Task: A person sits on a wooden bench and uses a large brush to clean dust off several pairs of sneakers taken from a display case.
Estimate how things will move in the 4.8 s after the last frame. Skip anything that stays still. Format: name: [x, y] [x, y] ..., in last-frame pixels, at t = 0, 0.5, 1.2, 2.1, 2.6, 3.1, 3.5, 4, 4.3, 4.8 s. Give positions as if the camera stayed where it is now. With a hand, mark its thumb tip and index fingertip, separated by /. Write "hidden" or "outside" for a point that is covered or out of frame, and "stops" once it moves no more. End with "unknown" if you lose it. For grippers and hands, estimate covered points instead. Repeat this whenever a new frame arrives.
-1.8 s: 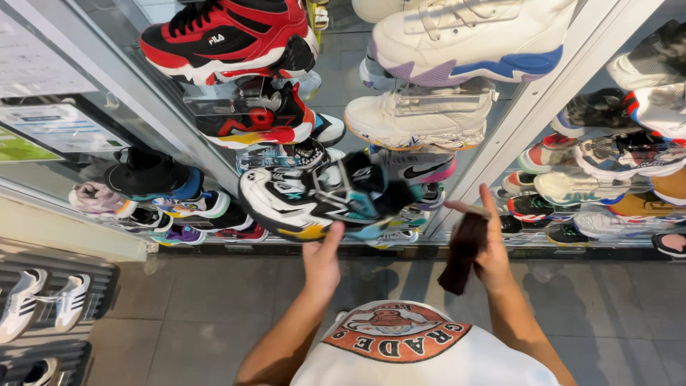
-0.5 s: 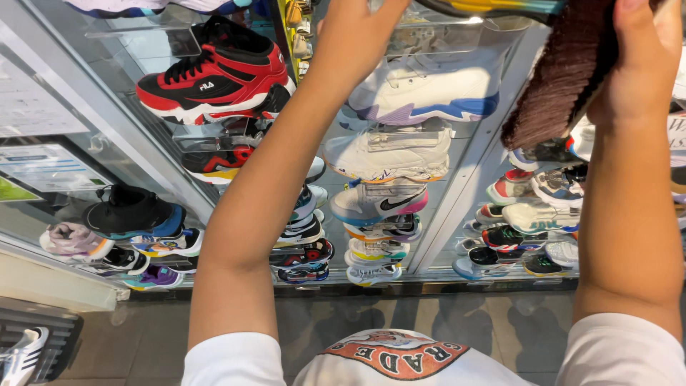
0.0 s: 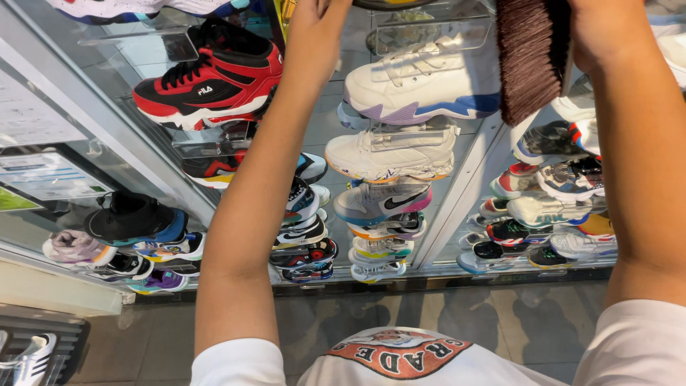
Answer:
black, white, teal and yellow sneaker: [394, 4] [388, 4] hidden hidden outside outside outside hidden hidden hidden
white high-top sneaker with purple and blue sole: [427, 86] [427, 86] [432, 77] [412, 244] [370, 258] [403, 248] [371, 239] [372, 226] [379, 236] [360, 230]
large brush with dark brown bristles: hidden hidden [507, 137] [469, 283] [412, 261] [417, 262] [409, 266] [428, 264] [414, 268] [395, 270]
left hand: outside [341, 11]/outside [379, 120]/[339, 85] [395, 303]/[380, 234] [360, 288]/[322, 254] [385, 287]/[352, 247] [362, 268]/[324, 238] [388, 266]/[338, 223] [396, 278]/[348, 232] [373, 271]/[317, 234]

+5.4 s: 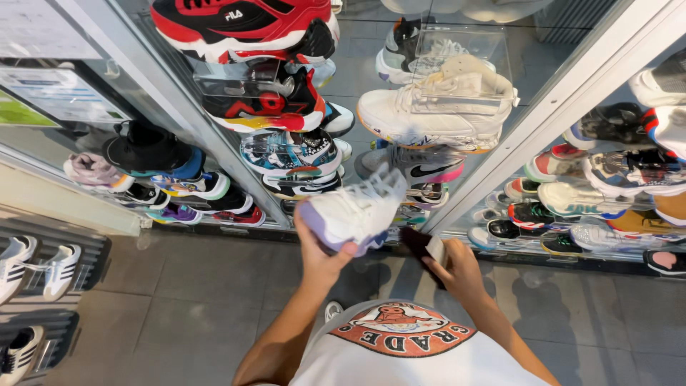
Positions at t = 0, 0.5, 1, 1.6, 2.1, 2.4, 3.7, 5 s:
white high-top sneaker with purple and blue sole: [352, 212] [353, 208] [377, 215] [396, 220] [394, 212] [401, 221] [389, 232] [373, 216]
large brush with dark brown bristles: [426, 252] [409, 239] [439, 265] [468, 265] [453, 264] [416, 259] [408, 254] [386, 247]
left hand: [363, 253]/[309, 206] [354, 251]/[307, 211] [371, 254]/[330, 208] [377, 254]/[366, 222] [386, 251]/[359, 211] [401, 265]/[355, 216] [403, 278]/[357, 224] [360, 245]/[329, 223]
right hand: [426, 265]/[440, 255] [417, 260]/[431, 248] [437, 291]/[448, 259] [462, 283]/[482, 277] [448, 281]/[466, 276] [420, 277]/[432, 257] [410, 275]/[422, 234] [388, 262]/[394, 235]

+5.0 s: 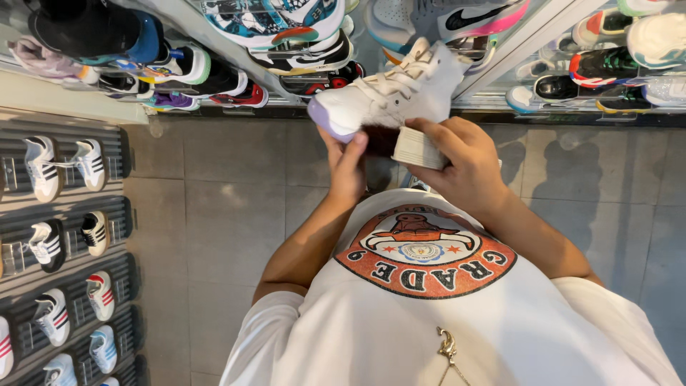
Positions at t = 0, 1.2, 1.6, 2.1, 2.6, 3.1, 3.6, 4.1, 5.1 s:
white high-top sneaker with purple and blue sole: [386, 99] [353, 94] [372, 102] [338, 104] [367, 128] [393, 132] [362, 154] [372, 146] [386, 155]
large brush with dark brown bristles: [402, 145] [422, 137] [401, 149] [439, 130] [397, 144] [411, 158] [442, 138] [440, 103] [437, 107]
left hand: [369, 140]/[329, 112] [371, 149]/[292, 113] [363, 145]/[310, 120] [312, 143]/[282, 115] [382, 185]/[326, 122] [394, 203]/[360, 139] [368, 204]/[333, 128] [375, 186]/[343, 108] [377, 199]/[357, 119]
right hand: [404, 163]/[412, 129] [426, 161]/[438, 129] [411, 163]/[421, 136] [444, 153]/[460, 127] [406, 168]/[415, 134] [410, 188]/[420, 141] [442, 158]/[445, 124] [432, 136]/[414, 122] [425, 127]/[416, 102]

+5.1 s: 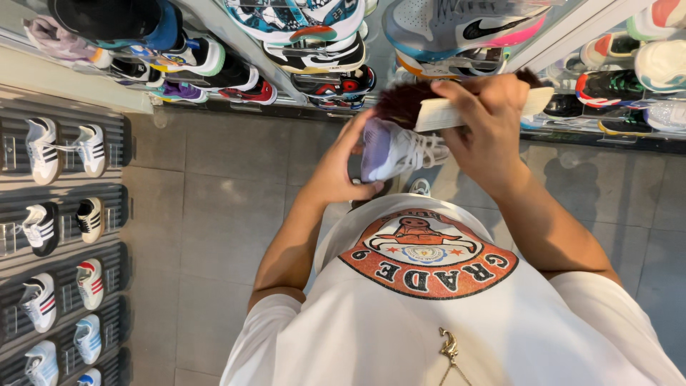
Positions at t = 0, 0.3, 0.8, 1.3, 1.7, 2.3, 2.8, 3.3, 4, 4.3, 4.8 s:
white high-top sneaker with purple and blue sole: [399, 150] [371, 137] [387, 146] [360, 148] [391, 156] [391, 148] [360, 142] [360, 118] [379, 128] [363, 118] [347, 109]
large brush with dark brown bristles: [456, 104] [409, 141] [422, 100] [432, 125] [388, 98] [434, 96] [436, 136] [434, 134] [460, 104] [434, 134] [428, 128]
left hand: [387, 194]/[373, 112] [371, 178]/[351, 103] [341, 151]/[343, 118] [324, 158]/[323, 122] [349, 153]/[350, 113] [356, 154]/[351, 104] [332, 149]/[322, 120] [358, 133]/[328, 105] [367, 137]/[339, 107] [366, 131]/[333, 103] [333, 122]/[293, 105]
right hand: [441, 123]/[435, 97] [418, 149]/[420, 117] [428, 118]/[448, 65] [435, 145]/[430, 102] [406, 125]/[421, 51] [455, 122]/[445, 60] [440, 131]/[441, 109] [420, 157]/[428, 119] [432, 117]/[458, 81] [410, 150]/[417, 120] [419, 145]/[431, 117]

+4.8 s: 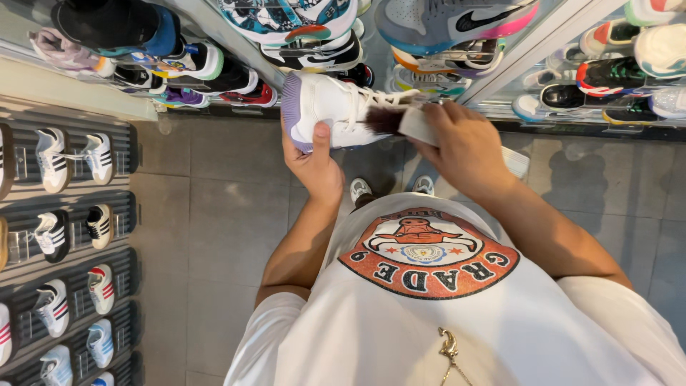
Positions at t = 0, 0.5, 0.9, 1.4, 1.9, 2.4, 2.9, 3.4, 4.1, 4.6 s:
white high-top sneaker with purple and blue sole: [343, 110] [346, 107] [343, 105] [341, 113] [366, 132] [363, 139] [361, 121] [354, 120] [337, 112] [307, 102]
large brush with dark brown bristles: [423, 127] [410, 141] [426, 145] [490, 136] [433, 150] [453, 123] [451, 131] [442, 95] [430, 97] [450, 117]
left hand: [329, 124]/[290, 108] [316, 126]/[288, 114] [293, 122]/[271, 109] [273, 126]/[259, 107] [302, 130]/[306, 93] [303, 135]/[307, 99] [316, 133]/[336, 100] [363, 138]/[336, 112] [322, 136]/[307, 116] [277, 128]/[283, 99]
right hand: [415, 144]/[427, 116] [404, 156]/[414, 132] [424, 164]/[444, 139] [490, 133]/[505, 119] [432, 171]/[434, 122] [467, 105]/[457, 88] [469, 101]/[446, 85] [439, 116]/[462, 65] [442, 121]/[443, 69] [458, 134]/[460, 94]

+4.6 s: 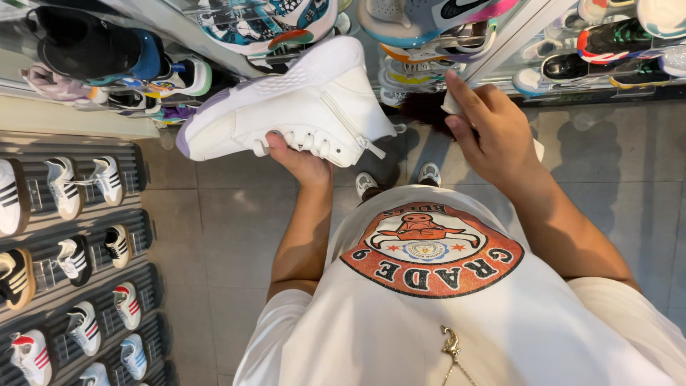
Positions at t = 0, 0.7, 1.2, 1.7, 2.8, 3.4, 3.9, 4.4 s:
white high-top sneaker with purple and blue sole: [295, 109] [301, 111] [326, 121] [330, 127] [310, 125] [305, 128] [302, 134] [294, 146]
large brush with dark brown bristles: [442, 109] [451, 119] [451, 89] [423, 110] [516, 154] [525, 144] outside outside
left hand: [267, 141]/[270, 109] [244, 132]/[270, 112] [284, 135]/[305, 110] [335, 140]/[321, 122] [289, 138]/[291, 117] [290, 139]/[278, 123] [298, 148]/[278, 123] [287, 157]/[257, 149]
right hand: [452, 126]/[449, 85] [470, 136]/[469, 93] [453, 114]/[458, 81] [427, 134]/[417, 111] [540, 129]/[520, 129] [508, 185]/[529, 142] outside outside

